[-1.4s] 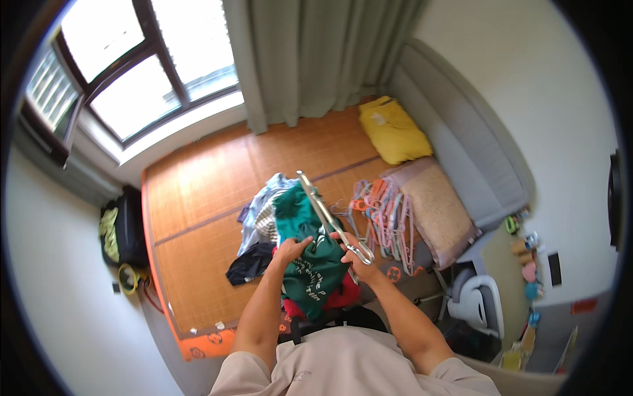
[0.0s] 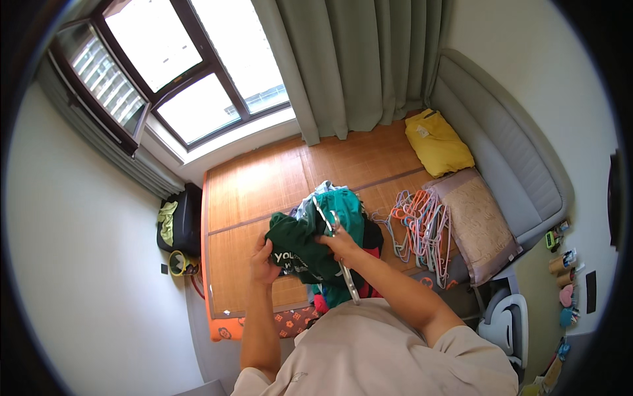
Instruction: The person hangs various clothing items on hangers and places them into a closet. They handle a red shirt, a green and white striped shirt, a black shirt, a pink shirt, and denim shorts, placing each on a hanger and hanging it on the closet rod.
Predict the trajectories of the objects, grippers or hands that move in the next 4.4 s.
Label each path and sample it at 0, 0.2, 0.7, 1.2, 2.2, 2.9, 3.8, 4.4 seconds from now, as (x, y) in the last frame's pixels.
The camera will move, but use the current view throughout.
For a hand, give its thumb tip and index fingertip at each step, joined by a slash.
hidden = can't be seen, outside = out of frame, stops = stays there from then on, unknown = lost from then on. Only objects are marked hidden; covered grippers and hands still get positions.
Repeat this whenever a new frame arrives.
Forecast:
dark green printed shirt: (302, 249) (305, 254) (330, 272) (343, 268) (324, 277) (317, 276) (332, 275) (316, 262)
silver metal hanger: (336, 243) (342, 212) (351, 207) (380, 213) (338, 206) (314, 220) (335, 202) (311, 232)
left hand: (269, 239)/(276, 231) (266, 246)/(270, 242) (340, 254)/(335, 255) (338, 253)/(337, 251) (291, 236)/(298, 233) (264, 229)/(270, 226) (316, 241)/(321, 239) (267, 223)/(272, 217)
right hand: (320, 233)/(325, 227) (332, 219)/(333, 206) (344, 242)/(339, 221) (368, 249)/(367, 228) (378, 197)/(371, 220) (346, 213)/(344, 233) (376, 194)/(374, 217) (339, 223)/(343, 238)

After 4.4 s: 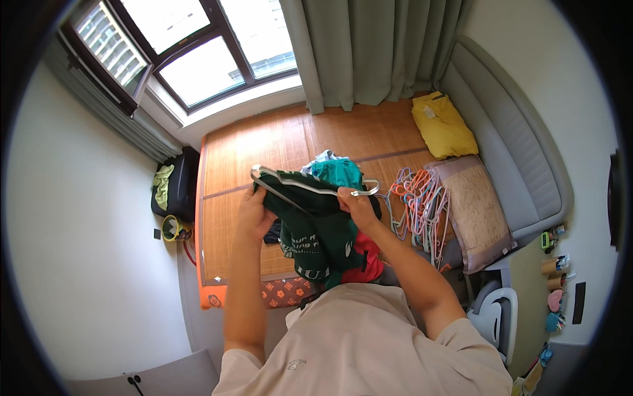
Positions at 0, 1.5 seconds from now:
dark green printed shirt: (315, 228) (331, 222)
silver metal hanger: (312, 196) (339, 192)
left hand: (266, 184)/(272, 177) (288, 185)/(301, 179)
right hand: (341, 188)/(344, 205) (370, 187)/(373, 188)

